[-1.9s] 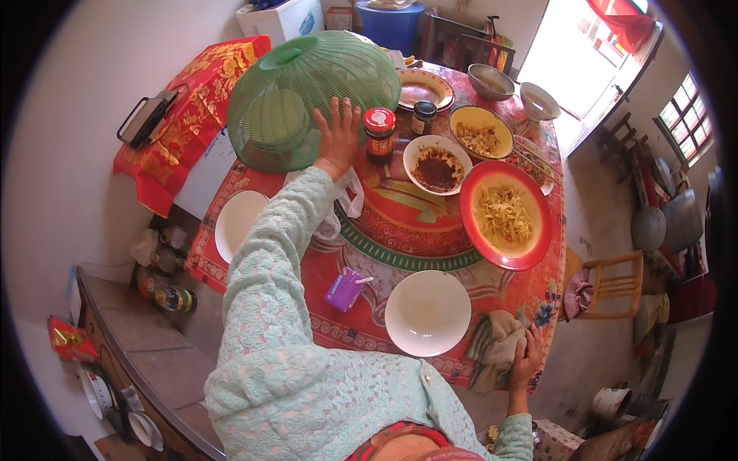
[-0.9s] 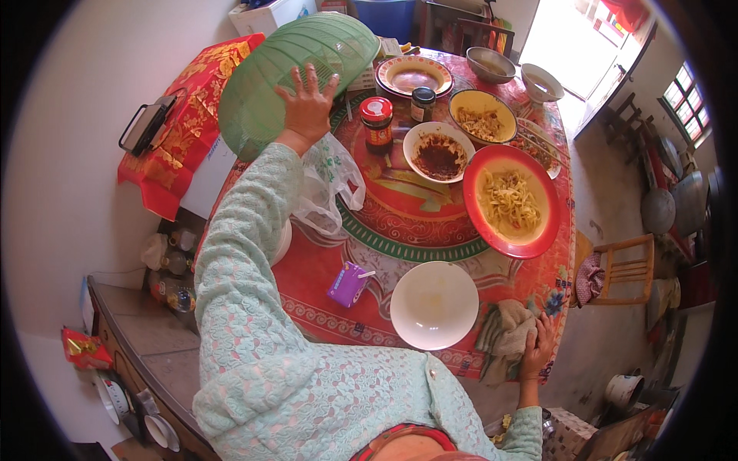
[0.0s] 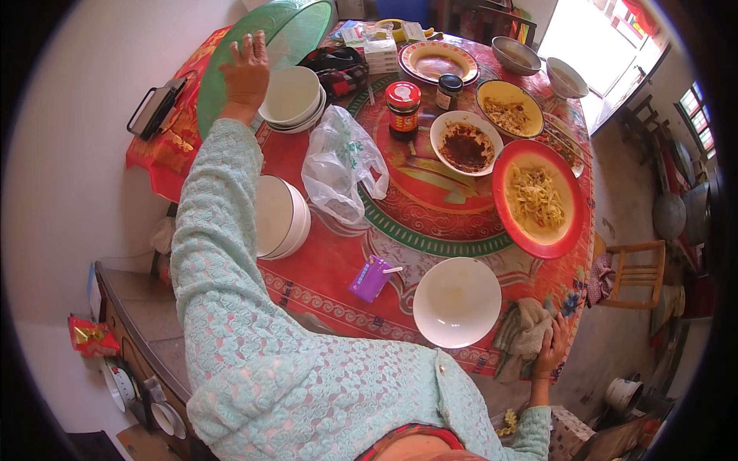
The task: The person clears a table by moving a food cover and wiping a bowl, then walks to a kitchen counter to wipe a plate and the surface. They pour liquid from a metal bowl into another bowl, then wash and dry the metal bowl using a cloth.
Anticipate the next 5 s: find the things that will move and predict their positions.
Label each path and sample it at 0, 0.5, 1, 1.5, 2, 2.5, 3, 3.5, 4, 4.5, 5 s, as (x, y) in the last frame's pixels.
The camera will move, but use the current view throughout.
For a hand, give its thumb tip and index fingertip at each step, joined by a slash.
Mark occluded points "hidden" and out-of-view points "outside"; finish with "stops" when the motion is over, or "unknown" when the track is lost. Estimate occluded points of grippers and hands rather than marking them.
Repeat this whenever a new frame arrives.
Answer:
green mesh food cover: (256, 55) (233, 101) (205, 121) (174, 74) (211, 6) outside outside outside (550, 3) (578, 38) (572, 27)
left hand: (257, 57)/(260, 33) (204, 97)/(197, 82) (146, 125)/(142, 106) (82, 115)/(77, 88) unknown
right hand: (549, 333)/(553, 320) (551, 334)/(554, 323) (549, 330)/(553, 319) (548, 330)/(553, 319) (546, 328)/(552, 316) (545, 328)/(551, 318) (543, 329)/(550, 318) (544, 327)/(550, 315) (651, 234)/(621, 206) unknown

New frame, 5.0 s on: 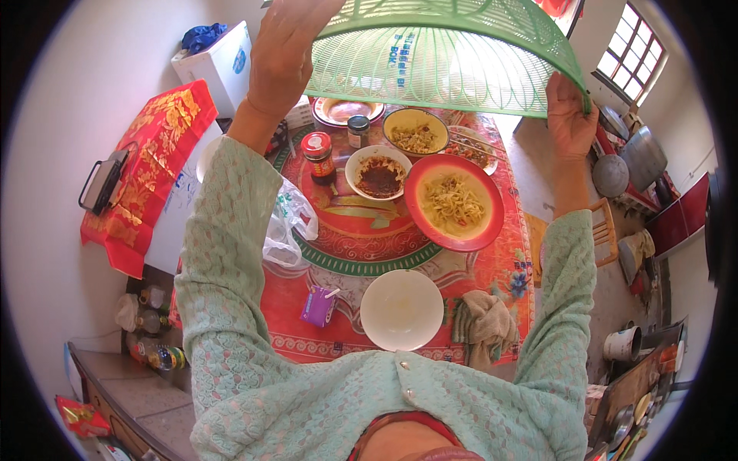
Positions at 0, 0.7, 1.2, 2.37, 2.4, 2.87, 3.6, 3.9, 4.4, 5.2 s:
green mesh food cover: (432, 48) (432, 53) (428, 86) (434, 147) (436, 147) (428, 148) (421, 169) (419, 171) (427, 177) (427, 177)
red-lidded sauce jar: (319, 157) (319, 157) (319, 157) (319, 157) (319, 157) (317, 153) (290, 157) stops
left hand: (310, 25)/outside (329, 53)/(364, 36) (359, 110)/(382, 91) (343, 185)/(335, 149) (337, 179)/(323, 140) (329, 153)/(305, 129) (303, 159)/(276, 134) (296, 162)/(271, 136) (299, 155)/(276, 128) (361, 174)/(347, 141)
right hand: (592, 103)/(580, 72) (564, 109)/(549, 82) (556, 132)/(545, 114) (541, 191)/(534, 181) (542, 192)/(535, 182) (539, 196)/(530, 186) (523, 210)/(512, 209) (515, 213)/(505, 220) (546, 238)/(533, 233) (515, 305)/(535, 285)

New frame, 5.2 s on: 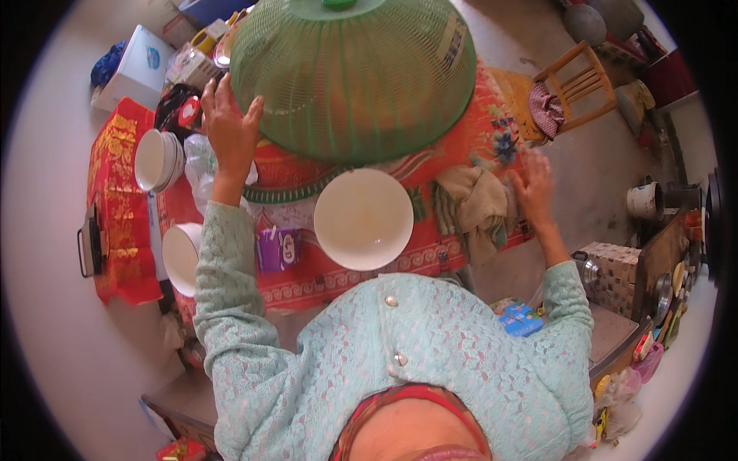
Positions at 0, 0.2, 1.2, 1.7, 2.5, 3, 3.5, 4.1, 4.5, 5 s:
large white bowl: (363, 219) (363, 219) (363, 219) (362, 224) (548, 209) (585, 220) (594, 218) (617, 198) (637, 187) (658, 175)
left hand: (259, 97)/(228, 75) (273, 108)/(244, 82) (346, 293)/(348, 287) (342, 263)/(340, 245) (502, 224)/(505, 208) (529, 192)/(528, 160) (523, 193)/(524, 163) (526, 199)/(523, 174) (526, 184)/(518, 162) (585, 116)/(584, 101)
right hand: (511, 174)/(528, 147) (514, 172)/(530, 148) (507, 175)/(527, 150) (510, 179)/(533, 155) (576, 212)/(550, 184) (594, 238)/(586, 223) (602, 233)/(593, 222) (622, 217)/(615, 210) (636, 203)/(631, 195) (660, 192)/(654, 185)

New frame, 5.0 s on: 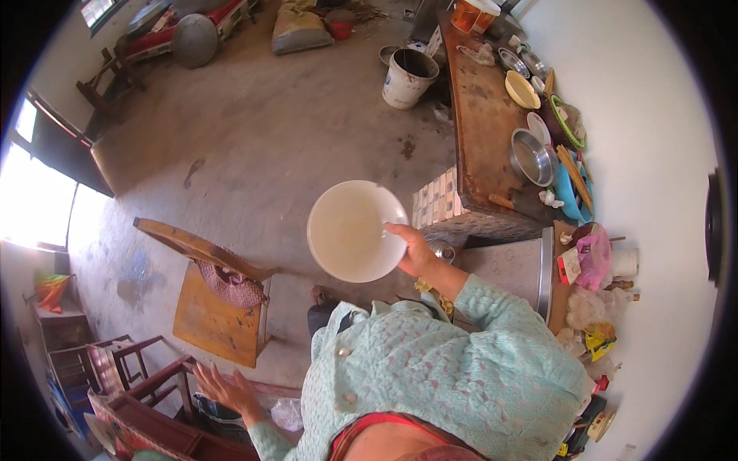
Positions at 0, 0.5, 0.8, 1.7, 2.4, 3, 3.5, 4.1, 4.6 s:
large white bowl: (357, 230) (415, 167) (390, 118) (383, 28) (382, 6) outside (390, 15) (391, 41) (390, 60)
left hand: (231, 371)/(211, 364) (206, 237)/(199, 234) (202, 241)/(200, 236) (234, 140)/(230, 141) (280, 60)/(278, 64) (323, 34)/(322, 37) (324, 21)/(322, 24) (337, 36)/(334, 35) (330, 39)/(327, 38)
right hand: (390, 227)/(373, 219) (439, 179)/(429, 173) (411, 127)/(402, 128) (401, 38)/(393, 42) (394, 16)/(389, 18) (399, 11)/(394, 13) (394, 25)/(390, 29) (392, 51)/(391, 56) (390, 69)/(390, 76)

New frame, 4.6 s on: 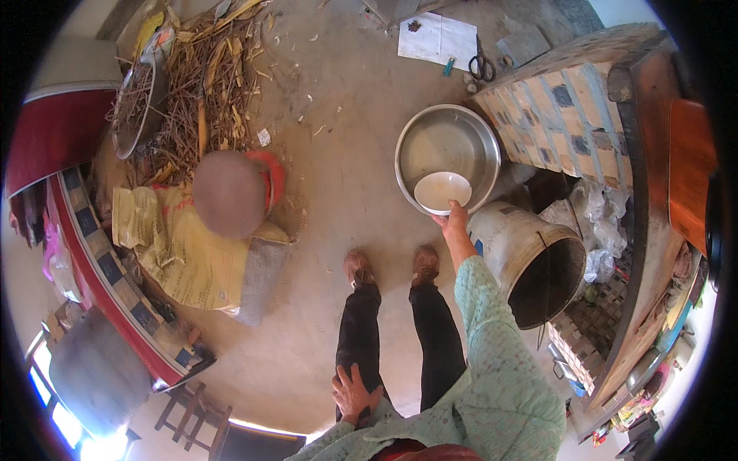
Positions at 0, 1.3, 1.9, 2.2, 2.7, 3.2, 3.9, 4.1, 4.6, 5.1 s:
beige and pink wiping cloth: (659, 304) (659, 304) (659, 304) (659, 304) (669, 303) (671, 297) (640, 347) (645, 342) (671, 321) (692, 313)
left hand: (380, 390)/(353, 365) (373, 382)/(346, 357) (327, 346)/(320, 324) (315, 319)/(308, 302) (616, 274)/(627, 233) (636, 243)/(642, 216) (636, 242)/(644, 217) (634, 242)/(644, 216) (637, 248)/(645, 221) unknown
right hand: (450, 199)/(453, 198) (418, 240)/(421, 231) (564, 366)/(566, 354) (605, 345)/(608, 334) (657, 292)/(671, 295) (660, 272)/(670, 269) (640, 336)/(642, 343) (644, 323)/(651, 322) (652, 290)/(661, 285) (662, 316)/(655, 302)

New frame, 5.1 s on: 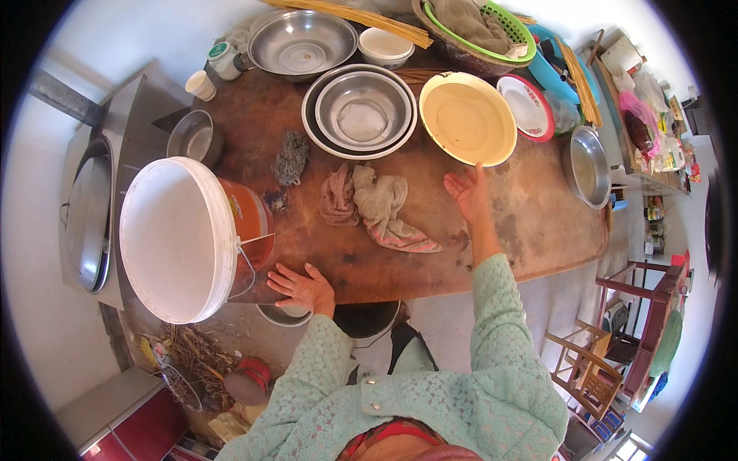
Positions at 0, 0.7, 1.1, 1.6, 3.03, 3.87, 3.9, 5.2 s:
yellow enamel basin: (467, 119) (467, 132) (471, 171) (417, 269) (286, 366) (303, 332) (304, 332) (289, 323)
right hand: (479, 165)/(464, 166) (472, 173)/(471, 160) (484, 220)/(482, 203) (453, 308)/(451, 285) (311, 273)/(303, 247) stops

